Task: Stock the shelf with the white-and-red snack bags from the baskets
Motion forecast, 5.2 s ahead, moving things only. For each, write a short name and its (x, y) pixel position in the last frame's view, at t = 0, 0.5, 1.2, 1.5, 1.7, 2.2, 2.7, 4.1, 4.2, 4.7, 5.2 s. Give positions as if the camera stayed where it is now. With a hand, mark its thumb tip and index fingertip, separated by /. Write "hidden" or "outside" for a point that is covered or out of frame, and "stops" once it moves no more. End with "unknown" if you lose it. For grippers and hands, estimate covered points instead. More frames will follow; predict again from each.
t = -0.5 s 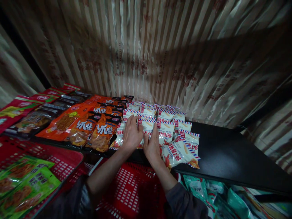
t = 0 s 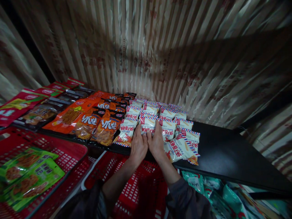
white-and-red snack bag: (147, 128) (148, 128) (148, 128) (149, 129) (148, 129) (148, 130) (148, 133) (148, 134) stops
white-and-red snack bag: (178, 149) (178, 149) (178, 149) (174, 151) (173, 151) (171, 139) stops
left hand: (144, 133)/(142, 124) (147, 135)/(142, 124) (147, 138)/(142, 125) (147, 138)/(145, 126) (148, 138)/(146, 126) (150, 139)/(145, 126) (152, 140)/(147, 129) (154, 145)/(151, 131) (154, 144)/(151, 131) (154, 145)/(151, 132) (156, 146)/(153, 132)
right hand: (149, 130)/(157, 120) (150, 132)/(154, 122) (154, 137)/(154, 125) (173, 153)/(183, 142) (176, 155)/(190, 147) (175, 143)/(173, 129) (161, 144)/(168, 132) (162, 147)/(168, 134) (162, 146)/(168, 133) (162, 148)/(168, 136) (166, 147)/(170, 134)

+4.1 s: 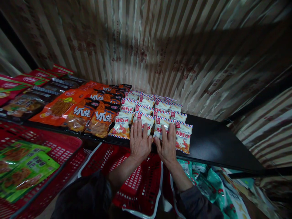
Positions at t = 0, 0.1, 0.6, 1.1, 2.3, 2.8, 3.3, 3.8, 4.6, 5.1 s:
right hand: (156, 138)/(163, 126) (156, 137)/(162, 125) (157, 139)/(162, 127) (160, 138)/(164, 126) (149, 99)/(148, 103) (149, 100)/(148, 103) (150, 100)/(148, 103) stops

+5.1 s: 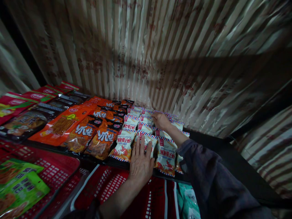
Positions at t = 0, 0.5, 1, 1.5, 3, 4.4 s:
white-and-red snack bag: (167, 156) (167, 156) (167, 152) stops
left hand: (152, 158)/(151, 142) (147, 153)/(148, 140) (149, 151)/(149, 138) (149, 150)/(150, 139) (152, 155)/(151, 142) (153, 157)/(152, 143)
right hand: (153, 118)/(151, 120) (151, 121)/(147, 120) (165, 153)/(166, 141) (157, 163)/(165, 150) (160, 158)/(165, 145) (160, 161)/(167, 149)

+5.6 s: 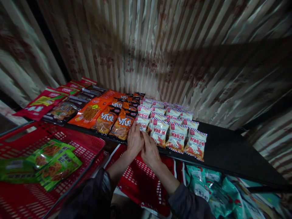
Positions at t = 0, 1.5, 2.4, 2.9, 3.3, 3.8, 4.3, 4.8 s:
left hand: (141, 132)/(139, 124) (143, 130)/(139, 120) (144, 129)/(142, 119) (145, 129)/(142, 119) (144, 129)/(145, 120) (144, 129)/(144, 120) (148, 130)/(146, 120) (167, 145)/(170, 136)
right hand: (143, 146)/(141, 130) (150, 140)/(154, 128) (150, 140)/(153, 128) (150, 140)/(152, 129) (149, 140)/(152, 128) (149, 140)/(152, 129) (162, 143)/(166, 131) (171, 142)/(173, 132)

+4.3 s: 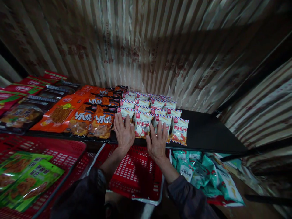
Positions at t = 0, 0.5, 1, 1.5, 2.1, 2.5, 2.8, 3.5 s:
white-and-red snack bag: (179, 131) (179, 131) (179, 131) (178, 129) (174, 127) stops
left hand: (132, 125)/(129, 115) (152, 137)/(155, 128) (153, 137)/(155, 129) (157, 141)/(161, 132) (160, 140)/(160, 129) (162, 140)/(161, 127) (162, 137)/(159, 124) (162, 137)/(158, 124)
right hand: (147, 136)/(150, 124) (156, 133)/(157, 123) (157, 134)/(160, 123) (181, 132)/(189, 125) (175, 131)/(180, 123) (177, 126)/(184, 121) (177, 121)/(182, 118) (176, 121)/(180, 116)

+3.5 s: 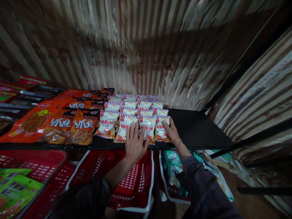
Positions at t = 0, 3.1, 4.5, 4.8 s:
teal-and-white snack bag: hidden (185, 160) (194, 162) (195, 166)
right hand: (163, 121)/(168, 116) (208, 198)/(198, 190) (206, 164)/(201, 159) (203, 164)/(196, 158)

